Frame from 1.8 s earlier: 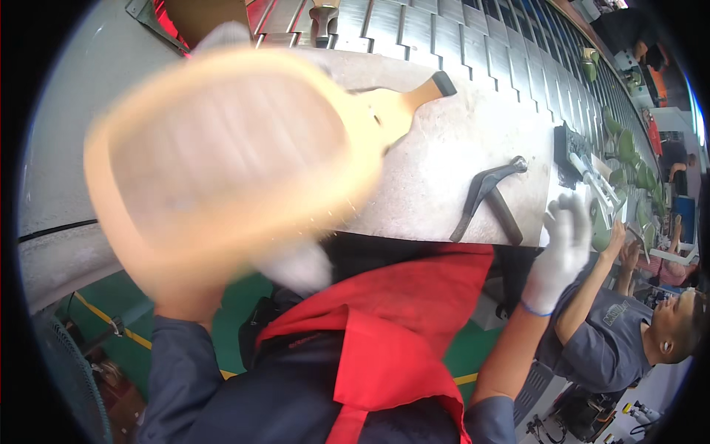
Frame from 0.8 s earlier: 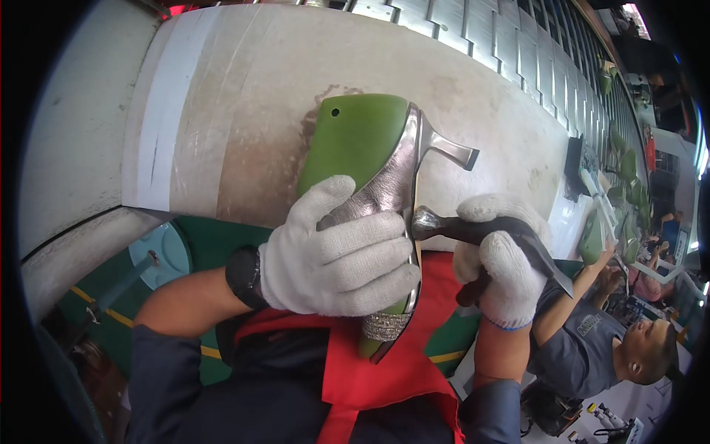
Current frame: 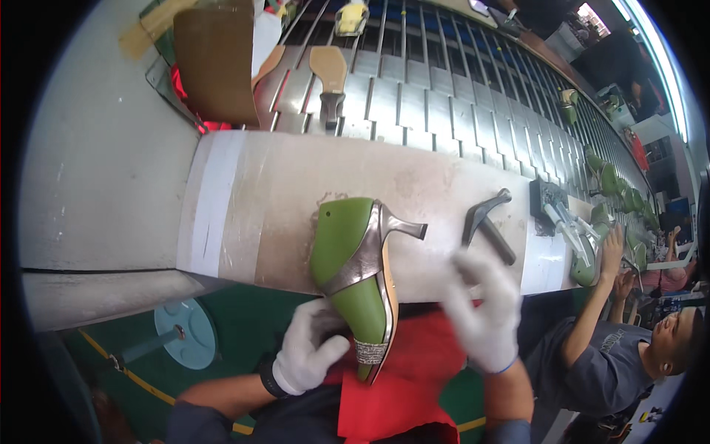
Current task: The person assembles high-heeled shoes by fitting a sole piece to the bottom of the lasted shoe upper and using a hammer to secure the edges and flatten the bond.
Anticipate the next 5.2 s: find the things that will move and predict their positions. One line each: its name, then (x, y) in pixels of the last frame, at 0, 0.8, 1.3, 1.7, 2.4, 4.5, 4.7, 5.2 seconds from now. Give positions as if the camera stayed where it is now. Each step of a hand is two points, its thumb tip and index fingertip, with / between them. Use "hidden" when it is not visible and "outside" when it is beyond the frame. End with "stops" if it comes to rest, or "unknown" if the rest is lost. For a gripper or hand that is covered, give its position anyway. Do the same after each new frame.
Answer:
green-lasted silver high-heeled sandal with sole: (357, 272) (313, 263) (291, 48) (299, 76) stops
tan sole with dark heel: (330, 83) (330, 83) (330, 83) (330, 83) (456, 148) (420, 191) (421, 194) (415, 199)
green last with silver-strapped upper: (351, 18) (351, 18) (351, 18) (351, 18) (351, 18) (325, 237) (324, 240) (317, 240)
left hand: (342, 337)/(343, 307) (333, 296)/(334, 261) (298, 63)/(275, 50) (322, 93)/(284, 61) (439, 85)/(438, 94) (338, 316)/(342, 319) (331, 321)/(335, 321) (328, 322)/(330, 321)
right hand: (447, 286)/(459, 248) (419, 262)/(420, 241) (451, 163)/(447, 160) (445, 170)/(444, 163) (456, 139)/(451, 136) (409, 211)/(399, 238) (404, 214)/(399, 238) (425, 277)/(443, 248)

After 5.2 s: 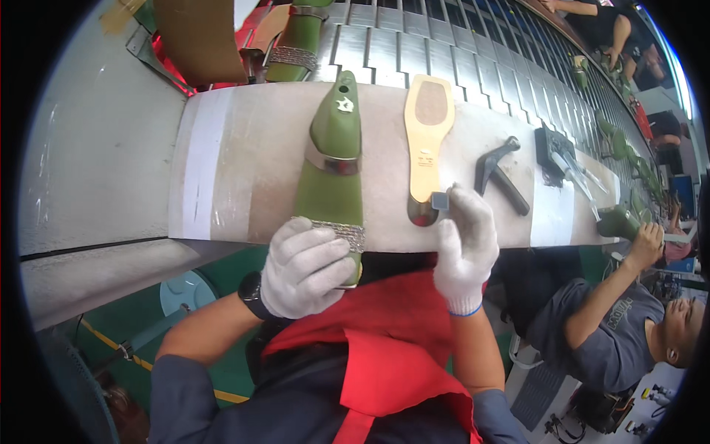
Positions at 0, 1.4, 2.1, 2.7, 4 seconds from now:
tan sole with dark heel: (427, 147) (426, 240) (444, 180) (441, 183) (404, 162)
green last with silver-strapped upper: (332, 183) (347, 193) (340, 197) (332, 194) (344, 196)
left hand: (345, 269)/(348, 263) (350, 266)/(373, 254) (358, 268)/(373, 273) (355, 270)/(366, 271) (342, 255)/(353, 238)
right hand: (441, 218)/(459, 189) (439, 255)/(408, 255) (472, 182)/(432, 178) (479, 183)/(431, 173) (433, 189)/(412, 170)

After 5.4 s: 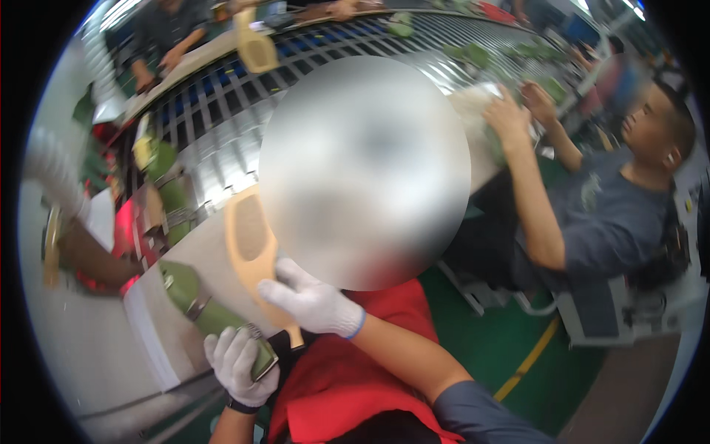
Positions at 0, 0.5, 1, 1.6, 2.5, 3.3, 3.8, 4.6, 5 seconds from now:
tan sole with dark heel: (257, 261) (273, 243) (258, 133) stops
green last with silver-strapped upper: (215, 316) (218, 317) (226, 317) (244, 307) (232, 305) (216, 307) (175, 323) (178, 249) (181, 250)
tan sole with dark heel: (254, 42) (254, 42) (306, 139) (347, 121) (297, 67) (325, 103) stops
left hand: (267, 352)/(251, 339) (283, 356)/(262, 341) (282, 357)/(269, 347) (281, 348)/(280, 342) (292, 345)/(279, 334) (281, 330)/(265, 324) (214, 324)/(192, 308) (172, 261)/(179, 232) (175, 260)/(178, 233)
right hand: (264, 284)/(257, 275) (269, 242)/(260, 243) (300, 100)/(303, 96) (330, 90)/(334, 80) (296, 64)/(290, 66) (279, 171)/(287, 170) (271, 177)/(281, 176) (273, 184)/(284, 185) (263, 186)/(274, 192)

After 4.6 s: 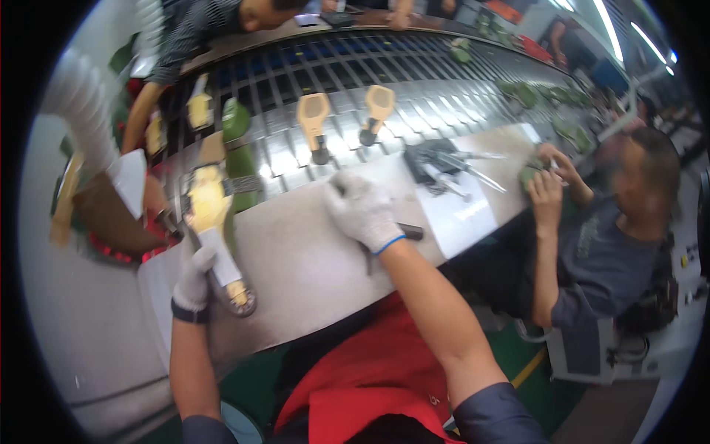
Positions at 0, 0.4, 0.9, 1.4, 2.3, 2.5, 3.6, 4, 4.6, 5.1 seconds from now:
tan sole with dark heel: (315, 125) (315, 125) (315, 125) (315, 125) (315, 125) (315, 125) (315, 125) (315, 125) (320, 120) (325, 114)
green last with silver-strapped upper: (217, 233) (219, 235) (260, 267) (255, 263) (270, 253) (270, 253) (265, 250) (269, 269) (264, 266) (260, 270)
tan sole with dark heel: (212, 151) (212, 151) (212, 151) (212, 151) (187, 193) (230, 136) (338, 228) (205, 127) (213, 174) (213, 174)
left hand: (206, 245)/(212, 214) (208, 244)/(208, 214) (252, 252)/(251, 233) (250, 250)/(250, 232) (175, 171)/(176, 173) (210, 195)/(204, 176) (276, 269)/(238, 230) (262, 256)/(247, 233) (255, 259)/(244, 236) (253, 255)/(242, 236)
right hand: (329, 182)/(336, 186) (320, 183)/(328, 191) (327, 187)/(333, 191) (325, 188)/(331, 192) (313, 185)/(318, 193) (306, 194)/(296, 197) (316, 245)/(306, 243) (188, 166)/(202, 177) (270, 115)/(281, 112) (329, 129)/(343, 132)

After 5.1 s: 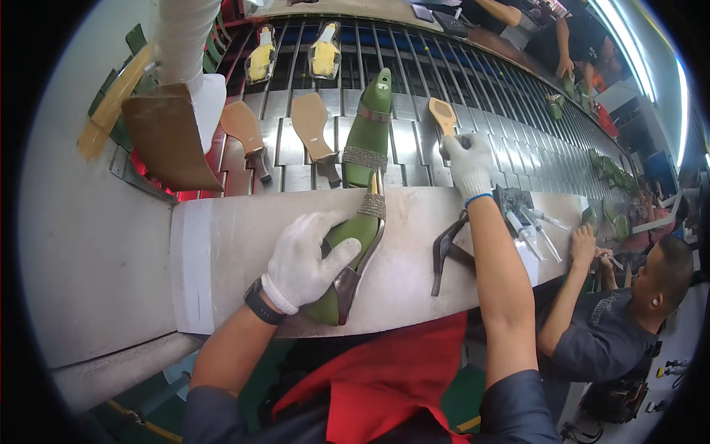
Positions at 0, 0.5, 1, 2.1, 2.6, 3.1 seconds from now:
tan sole with dark heel: (447, 125) (436, 220) (436, 218) (425, 226) (420, 220) (431, 226)
green last with silver-strapped upper: (348, 255) (336, 249) (338, 248) (313, 259) stops
left hand: (356, 243)/(343, 215) (335, 235)/(328, 211) (358, 262)/(338, 201) (334, 318)/(285, 295) stops
right hand: (446, 141)/(453, 148) (426, 274)/(444, 258) (422, 272)/(441, 254) (424, 267)/(435, 252) (424, 270)/(432, 254) (584, 440)/(577, 440)

